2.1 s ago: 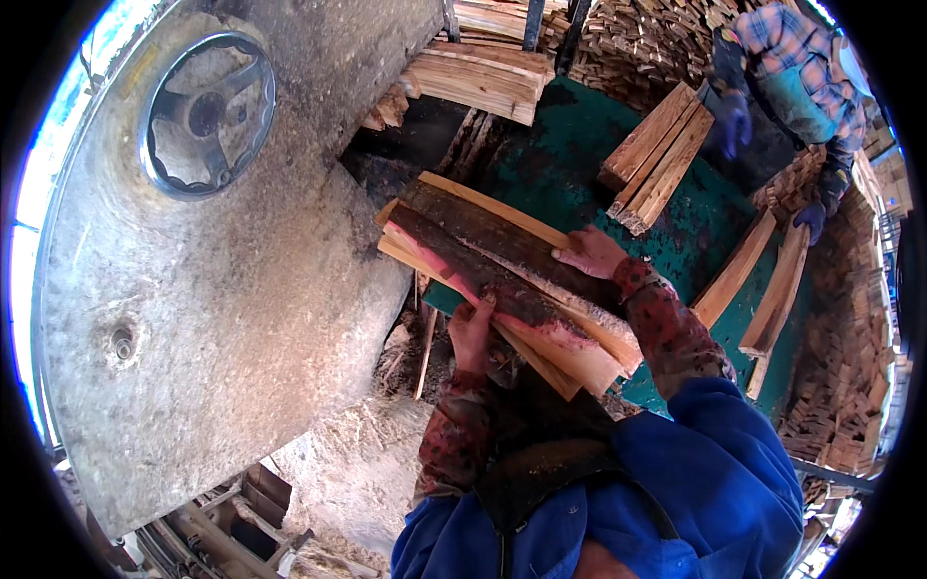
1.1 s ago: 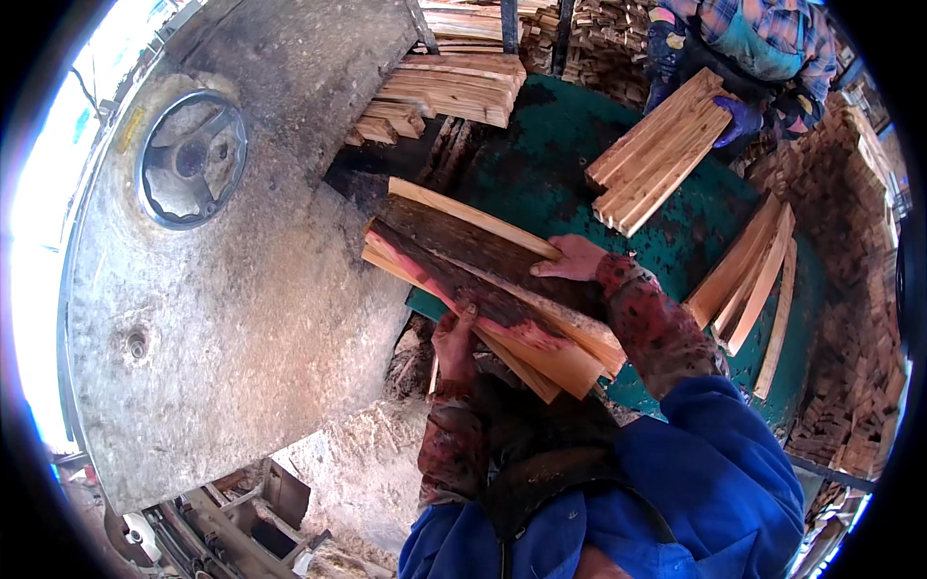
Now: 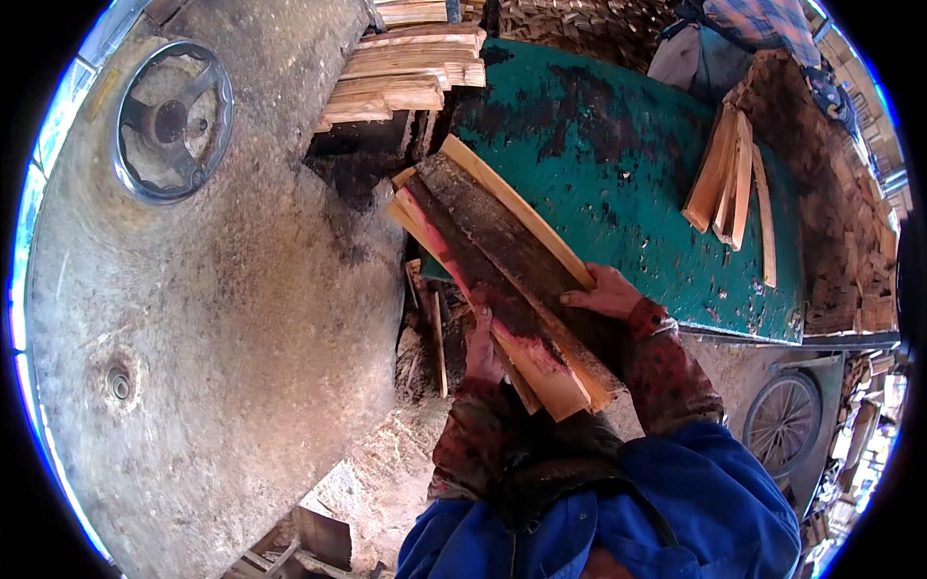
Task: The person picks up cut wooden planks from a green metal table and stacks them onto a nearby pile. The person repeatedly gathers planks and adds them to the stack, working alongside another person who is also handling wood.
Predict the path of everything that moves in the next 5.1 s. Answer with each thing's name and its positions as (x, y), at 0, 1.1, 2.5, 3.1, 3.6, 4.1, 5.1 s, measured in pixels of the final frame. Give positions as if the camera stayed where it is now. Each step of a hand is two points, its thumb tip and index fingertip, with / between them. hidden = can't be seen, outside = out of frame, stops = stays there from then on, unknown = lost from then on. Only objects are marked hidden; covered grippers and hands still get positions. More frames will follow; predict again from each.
bundle of bark-covered wood offcuts: (503, 275) (552, 307) (775, 413) (803, 417) (815, 417) (829, 409) (856, 393)
left hand: (485, 306)/(490, 292) (554, 346)/(548, 326) (785, 438)/(788, 424) (815, 429)/(812, 424) (825, 431)/(824, 423) (838, 420)/(836, 416) (860, 402)/(866, 394)
right hand: (562, 300)/(580, 280) (613, 386)/(615, 350) (783, 475)/(784, 465) (815, 458)/(812, 455) (825, 459)/(823, 455) (840, 444)/(837, 442) (827, 452)/(822, 457)

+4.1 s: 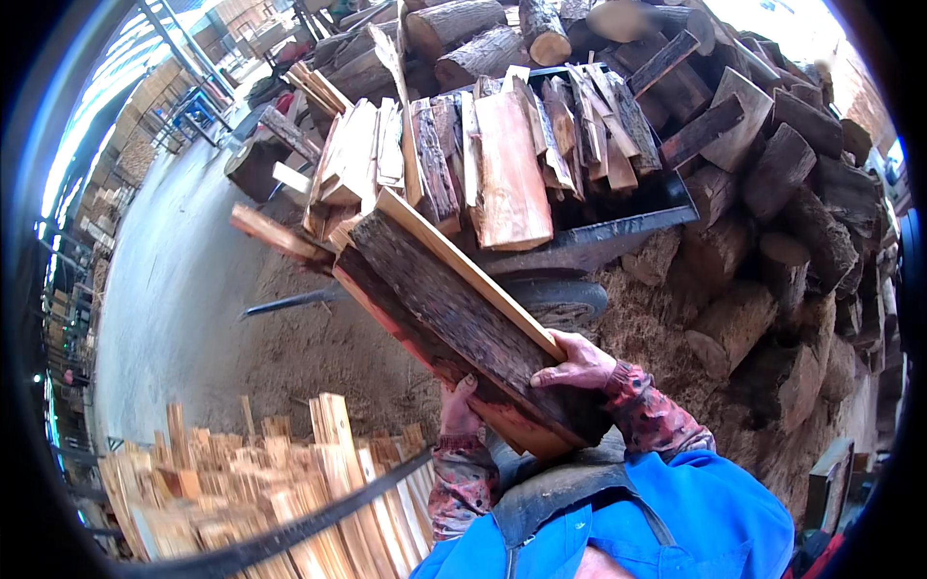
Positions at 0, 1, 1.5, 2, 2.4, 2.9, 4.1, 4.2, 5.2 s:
bundle of bark-covered wood offcuts: (456, 318) (392, 152) (380, 154) (380, 154) (380, 154) (380, 154) (380, 154) (380, 154) hidden
wide half-round wood slab: (510, 171) (516, 174) (491, 156) (466, 177) (466, 174) (481, 143) (465, 123) (465, 123) hidden
left hand: (471, 378)/(462, 352) (396, 197)/(370, 179) (516, 243)/(480, 214) (456, 235)/(457, 233) (454, 244)/(459, 241) (472, 230)/(485, 223) (506, 398)/(507, 395) (506, 401)/(507, 398) (521, 544)/(524, 537)
right hand: (532, 382)/(525, 342) (543, 233)/(557, 231) (494, 211)/(513, 207) (500, 214)/(505, 220) (482, 206)/(487, 204) (503, 189)/(514, 174) (517, 269)/(510, 244) (520, 264)/(513, 240) (479, 449)/(470, 441)

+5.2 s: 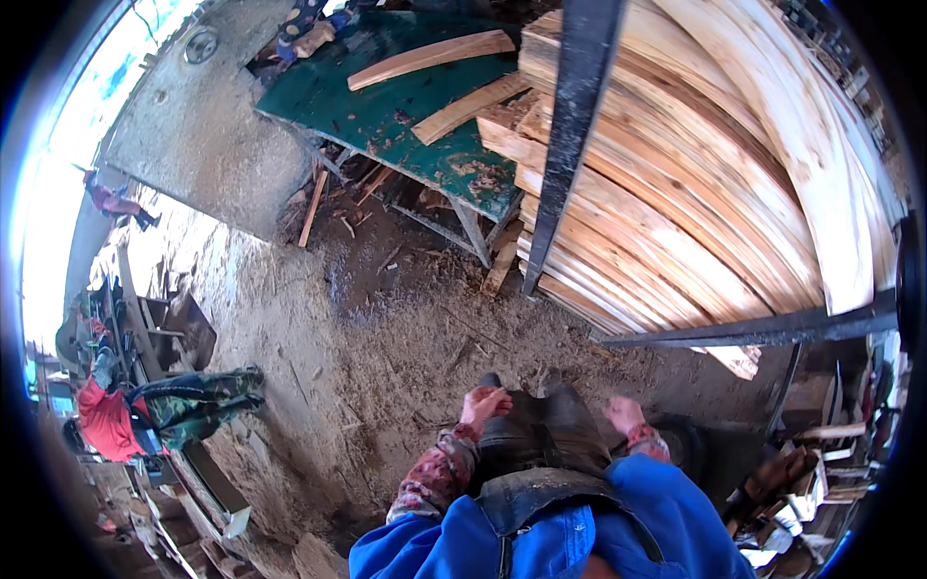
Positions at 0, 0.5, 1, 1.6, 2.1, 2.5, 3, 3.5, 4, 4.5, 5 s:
thin pale wooden plank: (471, 107) (471, 107) (471, 107) (494, 105) (520, 121) (522, 112) (494, 116) (450, 120) (461, 132) (368, 108) (289, 91)
left hand: (502, 387)/(504, 391) (408, 374)/(415, 377) (339, 337)/(344, 339) (341, 323)/(347, 326) (332, 304)/(337, 308) (301, 292)/(308, 296) (310, 294)/(316, 298) (307, 303)/(312, 307) (304, 310)/(311, 314) (296, 306)/(303, 309) (283, 254)/(289, 259)
right hand: (601, 414)/(610, 410) (529, 344)/(538, 342) (455, 233)/(469, 220) (476, 110)/(507, 91) (525, 129)/(534, 108) (540, 133)/(550, 120) (514, 133)/(529, 126) (469, 134)/(487, 131) (480, 144)/(494, 140) (394, 126)/(407, 125) (317, 90)/(326, 85)

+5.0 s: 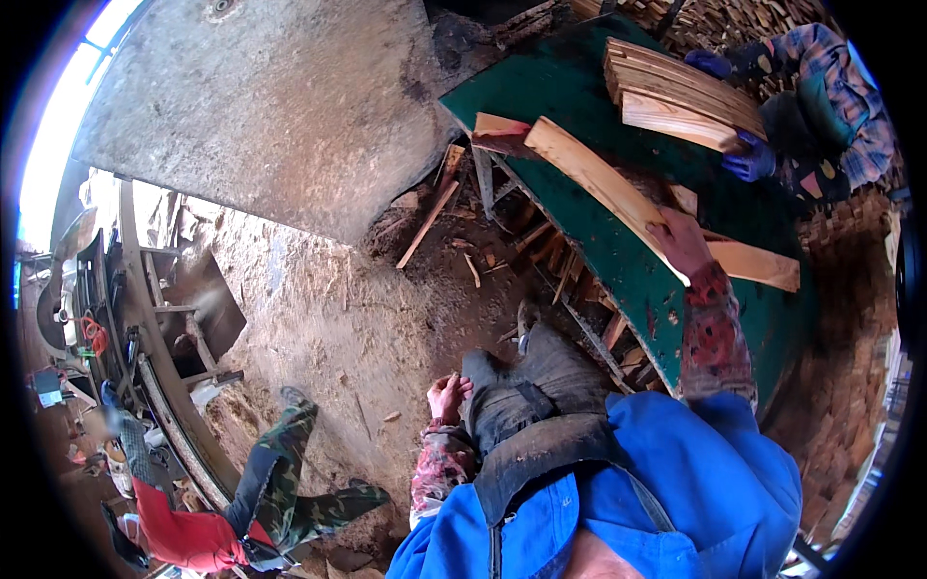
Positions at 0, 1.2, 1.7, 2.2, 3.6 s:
thin pale wooden plank: (613, 193) (561, 161) (564, 162) (616, 180) (612, 180)
left hand: (453, 375)/(457, 376) (358, 297)/(361, 302) (406, 321)/(409, 325) (429, 285)/(429, 293) (414, 275)/(412, 268)
right hand: (651, 225)/(661, 222) (614, 181)/(621, 174) (595, 188)/(603, 152) (631, 190)/(642, 156) (619, 191)/(635, 159)

